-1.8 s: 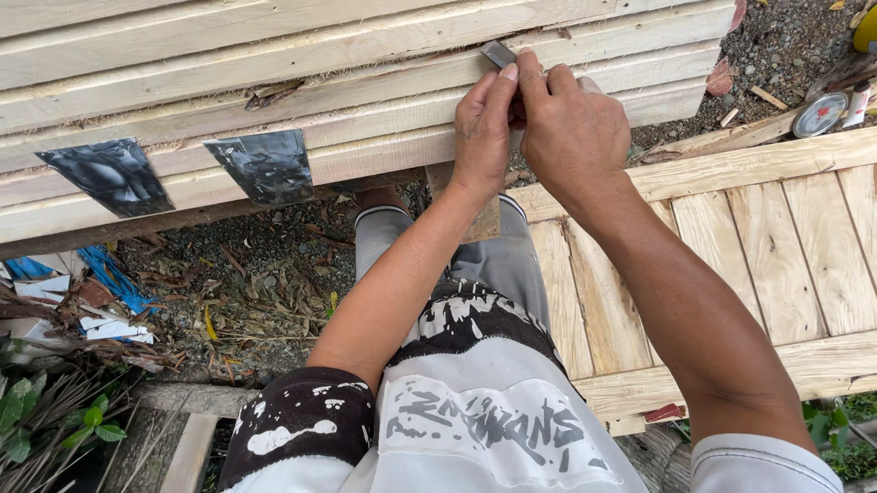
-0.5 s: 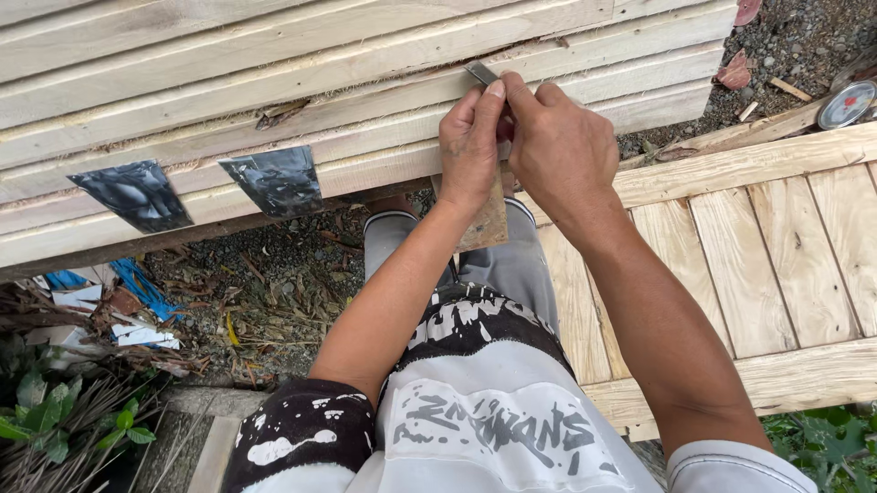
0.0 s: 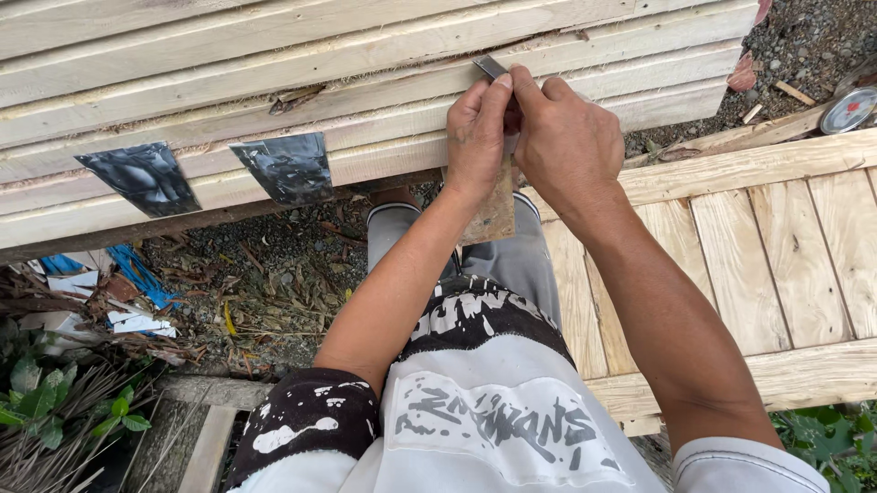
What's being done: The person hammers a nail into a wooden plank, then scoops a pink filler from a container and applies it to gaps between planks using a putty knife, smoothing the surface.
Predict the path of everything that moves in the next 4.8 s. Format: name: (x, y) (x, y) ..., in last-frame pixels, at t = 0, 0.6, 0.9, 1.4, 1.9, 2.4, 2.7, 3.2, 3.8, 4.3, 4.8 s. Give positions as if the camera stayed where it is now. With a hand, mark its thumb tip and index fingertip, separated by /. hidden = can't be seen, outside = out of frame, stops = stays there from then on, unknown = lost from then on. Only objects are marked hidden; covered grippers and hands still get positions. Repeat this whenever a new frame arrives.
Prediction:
green-handled chisel: (502, 79) (566, 96) (651, 219) (603, 278) (610, 270) (705, 195) outside outside stops
left hand: (507, 79)/(522, 103) (502, 160)/(497, 125) (533, 127)/(558, 44) (556, 87)/(597, 38) (542, 54)/(554, 47) (525, 257)/(523, 244) (412, 244)/(418, 244) (189, 263)/(207, 262) (173, 169)/(159, 145) outside (219, 66)/(222, 52)
right hand: (525, 109)/(522, 69) (571, 117)/(566, 104) (644, 196)/(635, 220) (582, 257)/(596, 293) (601, 242)/(597, 275) (702, 162)/(696, 177) outside (402, 159)/(414, 157) outside (416, 129)/(428, 129) (313, 180)/(317, 187)

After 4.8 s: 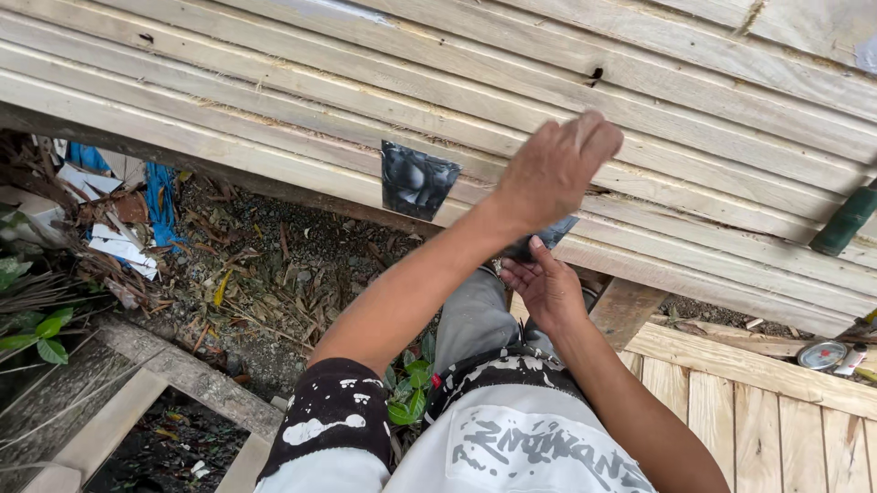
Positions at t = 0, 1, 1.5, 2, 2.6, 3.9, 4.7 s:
dark metal putty scraper: (417, 179) (402, 188) (832, 350) outside outside outside outside
dark metal putty scraper: (543, 237) (623, 337) outside outside outside outside outside
left hand: (592, 151)/(606, 145) (396, 221)/(395, 206) (834, 393)/(832, 364) outside outside outside outside
right hand: (539, 241)/(525, 244) (625, 350)/(613, 322) (854, 491)/(850, 460) outside outside outside outside

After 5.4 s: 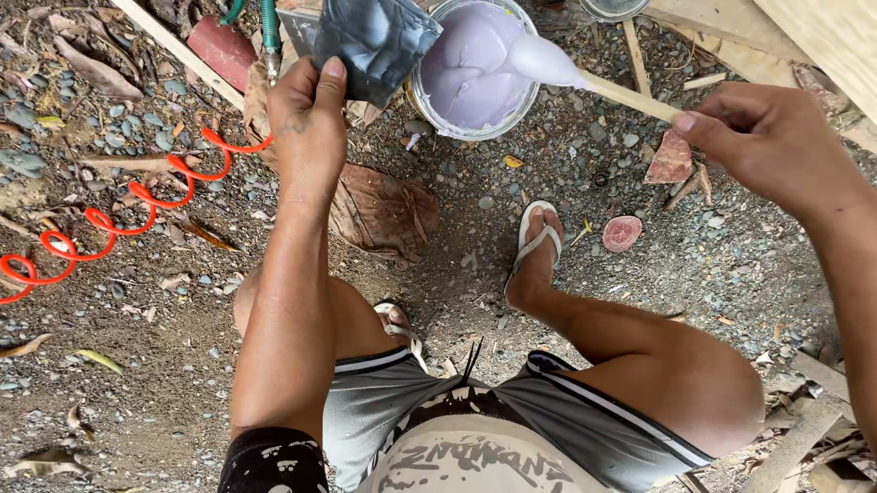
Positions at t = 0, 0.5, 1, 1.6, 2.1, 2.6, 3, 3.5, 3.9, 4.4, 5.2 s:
dark metal putty scraper: (375, 47) (448, 60) (471, 79) (486, 126) (497, 116) (474, 101) (467, 104) (467, 100) (457, 88) (450, 85) (421, 100)
dark metal putty scraper: (302, 33) (381, 42) (415, 26) (449, 31) (446, 51) (422, 48) (420, 50) (409, 43) (394, 38) (382, 37) (438, 7)
flat wooden stirring stick: (610, 90) (708, 72) (622, 85) (608, 113) (646, 138) (594, 161) (568, 172) (624, 141) (582, 177) (579, 193) (678, 131)
left hand: (337, 61)/(342, 97) (398, 74)/(405, 106) (411, 87)/(424, 112) (411, 126)/(433, 99) (435, 125)/(429, 154) (421, 111)/(428, 140) (417, 108)/(437, 123) (414, 114)/(416, 146) (398, 104)/(420, 112) (391, 102)/(414, 113) (344, 126)/(376, 86)
right hand: (683, 128)/(697, 144) (766, 116)/(764, 123) (704, 99)/(714, 81) (668, 132)/(663, 101) (782, 176)/(774, 145) (761, 196)/(740, 182) (770, 207)/(746, 182) (781, 212)/(769, 174) (757, 210)/(750, 171) (724, 218)/(690, 212) (520, 180)/(509, 156)

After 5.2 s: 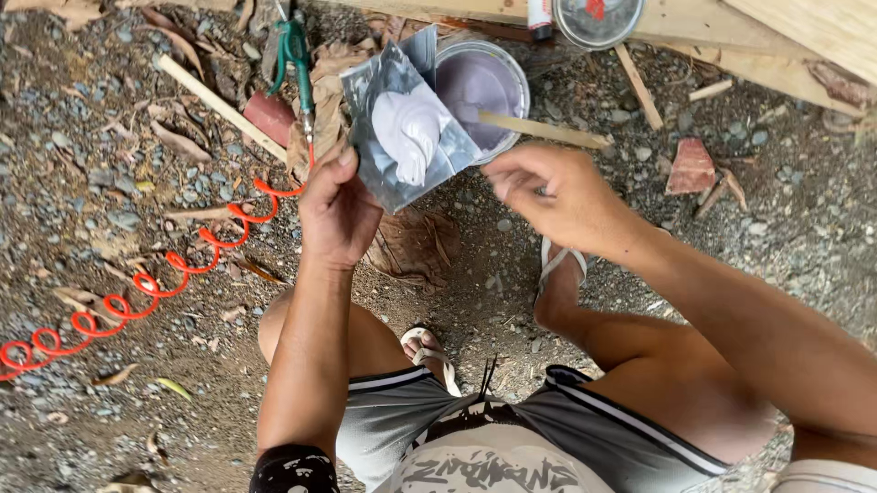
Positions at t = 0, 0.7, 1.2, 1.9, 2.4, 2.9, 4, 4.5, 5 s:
dark metal putty scraper: (407, 130) (537, 179) (537, 188) (440, 207) (393, 210) (384, 220) (397, 205) (459, 175) (444, 196)
dark metal putty scraper: (411, 58) (489, 124) (481, 121) (816, 18) (763, 10) (631, 18) (648, 26) (585, 145) (529, 201)
left hand: (344, 155)/(372, 124) (466, 204)/(486, 198) (478, 208)/(494, 196) (387, 217)/(405, 200) (346, 227)/(357, 208) (342, 233)/(353, 221) (354, 216)/(365, 203) (409, 189)/(427, 178) (397, 209)/(423, 193)
right hand: (505, 189)/(493, 170) (511, 222)/(508, 199) (527, 201)/(522, 178) outside/(848, 51) (777, 25)/outside (651, 15)/outside (666, 16)/outside (638, 169)/(599, 144) (560, 248)/(519, 215)

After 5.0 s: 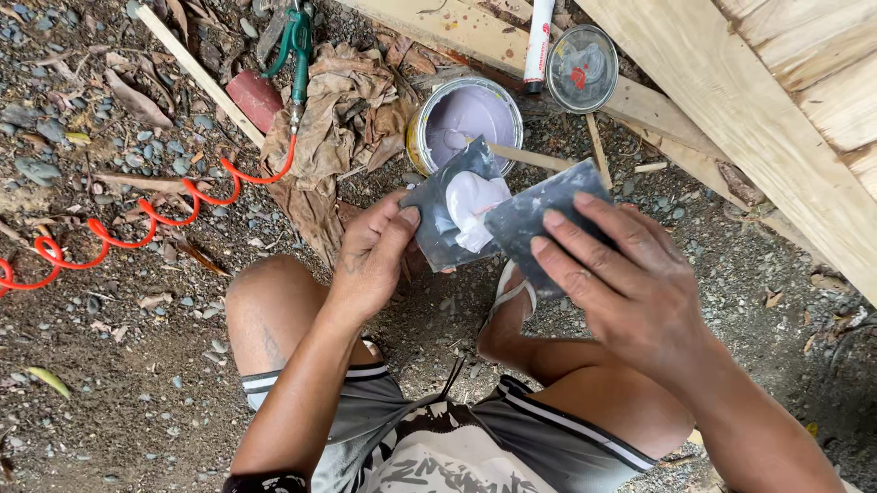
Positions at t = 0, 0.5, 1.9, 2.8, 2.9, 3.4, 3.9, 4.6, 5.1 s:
dark metal putty scraper: (459, 207) (488, 208) (472, 187) (428, 205) (423, 206) (418, 212) (444, 199) hidden hidden
dark metal putty scraper: (548, 226) (587, 226) (649, 194) (620, 87) (613, 85) (603, 81) (725, 101) hidden hidden
left hand: (412, 210)/(437, 200) (442, 211)/(464, 204) (425, 185)/(438, 177) (386, 194)/(399, 187) (379, 198)/(393, 189) (372, 203)/(386, 195) (399, 191)/(416, 186) unknown
right hand: (565, 273)/(542, 237) (618, 255)/(591, 232) (668, 201)/(676, 162) (638, 84)/(645, 72) (631, 81)/(638, 73) (624, 76)/(631, 71) unknown

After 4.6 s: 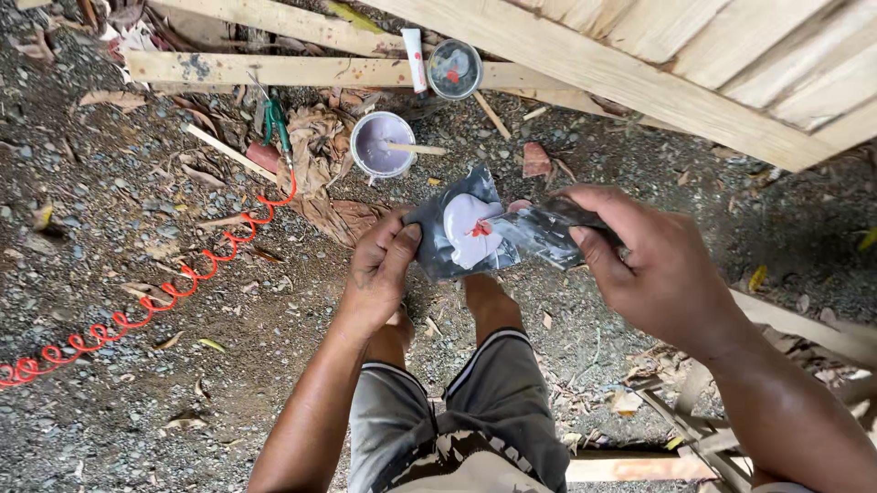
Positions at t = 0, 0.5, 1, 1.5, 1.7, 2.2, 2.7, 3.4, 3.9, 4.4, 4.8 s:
dark metal putty scraper: (462, 226) (709, 295) outside outside outside outside outside outside outside outside outside
dark metal putty scraper: (545, 231) outside outside outside outside outside outside outside outside outside outside
left hand: (416, 229)/(432, 220) (659, 270)/(672, 269) outside outside outside outside outside outside outside outside outside
right hand: (574, 238)/(565, 199) outside outside outside outside outside outside outside outside outside outside

